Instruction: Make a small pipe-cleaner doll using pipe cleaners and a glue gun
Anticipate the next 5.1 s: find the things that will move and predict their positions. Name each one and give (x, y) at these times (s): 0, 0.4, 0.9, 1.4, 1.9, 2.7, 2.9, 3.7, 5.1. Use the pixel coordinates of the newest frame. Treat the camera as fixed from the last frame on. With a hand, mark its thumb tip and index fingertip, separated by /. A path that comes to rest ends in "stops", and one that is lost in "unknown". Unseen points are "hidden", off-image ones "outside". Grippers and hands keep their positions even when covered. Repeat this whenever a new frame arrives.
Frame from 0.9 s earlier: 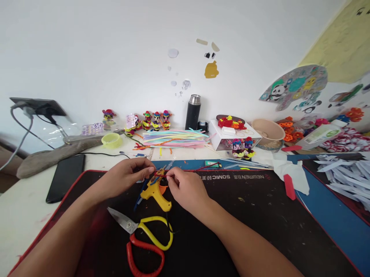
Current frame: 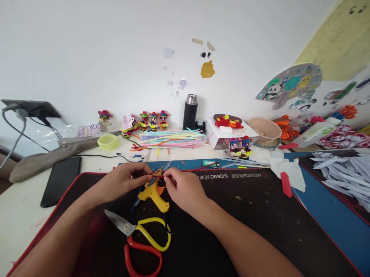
left hand: (155, 176)/(151, 181) (154, 171)/(154, 176) (160, 179)/(159, 177) (162, 179)/(162, 179) (161, 179)/(161, 181) (160, 180)/(161, 181) (160, 179)/(160, 180) (160, 180)/(162, 181) (159, 177)/(160, 179)

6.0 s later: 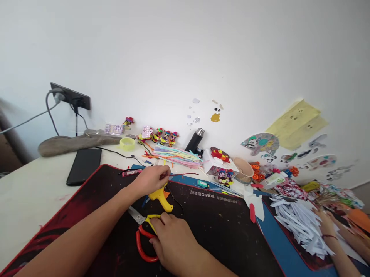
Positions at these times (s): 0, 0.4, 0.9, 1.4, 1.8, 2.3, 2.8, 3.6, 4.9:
scissors with red and yellow handles: (145, 228) (144, 232) (161, 243) (190, 229) (189, 235) (190, 222) (183, 215) (180, 210) (182, 218)
long red pipe cleaner: (184, 174) (183, 171) (183, 169) (184, 168) (186, 173) (186, 172) (188, 178) (189, 185) (191, 192)
left hand: (167, 177)/(168, 178) (166, 175)/(166, 176) (166, 173)/(166, 173) (169, 173)/(166, 174) (170, 177)/(169, 178) (172, 176)/(169, 176) (172, 181)/(171, 182) (174, 185)/(172, 187) (174, 190)/(173, 192)
right hand: (150, 242)/(151, 225) (146, 255)/(144, 234) (161, 264)/(162, 244) (200, 232)/(184, 221) (193, 228)/(179, 229) (195, 209)/(176, 210) (182, 203)/(170, 206) (177, 198)/(168, 204) (170, 204)/(172, 213)

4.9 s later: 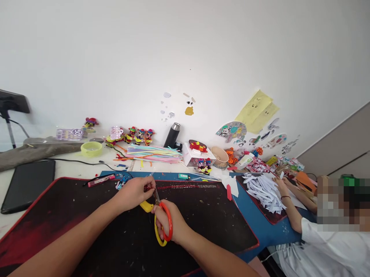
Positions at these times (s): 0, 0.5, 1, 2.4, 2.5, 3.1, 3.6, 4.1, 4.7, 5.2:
scissors with red and yellow handles: (161, 215) (173, 205) (174, 194) (180, 200) stops
long red pipe cleaner: (172, 187) (193, 185) stops
left hand: (153, 189)/(152, 191) (151, 181)/(150, 183) (153, 181)/(150, 183) (150, 176)/(147, 179) (151, 177)/(148, 180) stops
right hand: (149, 204)/(153, 212) (161, 203)/(166, 207) (174, 199)/(172, 189) (149, 177)/(147, 179) (150, 178)/(149, 180) (155, 178)/(154, 181) (155, 175)/(154, 179) (154, 179)/(153, 181) stops

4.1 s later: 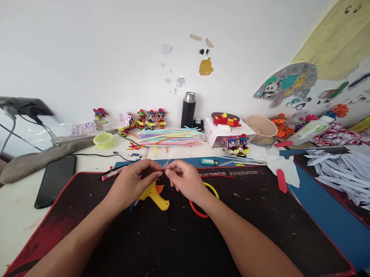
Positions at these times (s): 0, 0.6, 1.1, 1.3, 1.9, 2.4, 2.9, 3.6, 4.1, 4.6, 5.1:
left hand: (162, 171)/(161, 170) (159, 168)/(158, 170) (161, 170)/(160, 173) (162, 171)/(160, 174) (162, 170)/(161, 169) (164, 174)/(166, 176) (162, 167)/(158, 168) (163, 171)/(159, 170) (161, 167)/(157, 167) stops

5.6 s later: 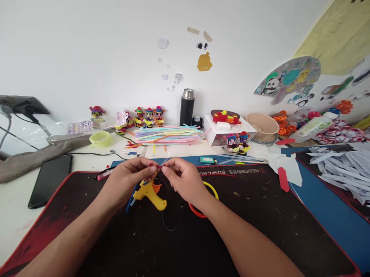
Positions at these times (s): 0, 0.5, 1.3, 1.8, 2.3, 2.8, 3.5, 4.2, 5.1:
short red pipe cleaner piece: (158, 166) (159, 168) (158, 172) (158, 169) (159, 171) (157, 170) (158, 169) (158, 172) (157, 175)
left hand: (159, 168)/(155, 169) (158, 168)/(154, 167) (158, 175)/(155, 174) (159, 172)/(154, 171) (159, 174)/(156, 173) (159, 173)/(155, 173) (158, 171)/(155, 171) (160, 175)/(156, 175) (158, 179)/(157, 179)
right hand: (162, 169)/(163, 171) (163, 168)/(164, 170) (163, 176)/(165, 179) (162, 171)/(163, 173) (164, 173)/(165, 176) (162, 172)/(162, 175) (162, 170)/(164, 173) (161, 176)/(162, 179) (160, 182)/(161, 185)

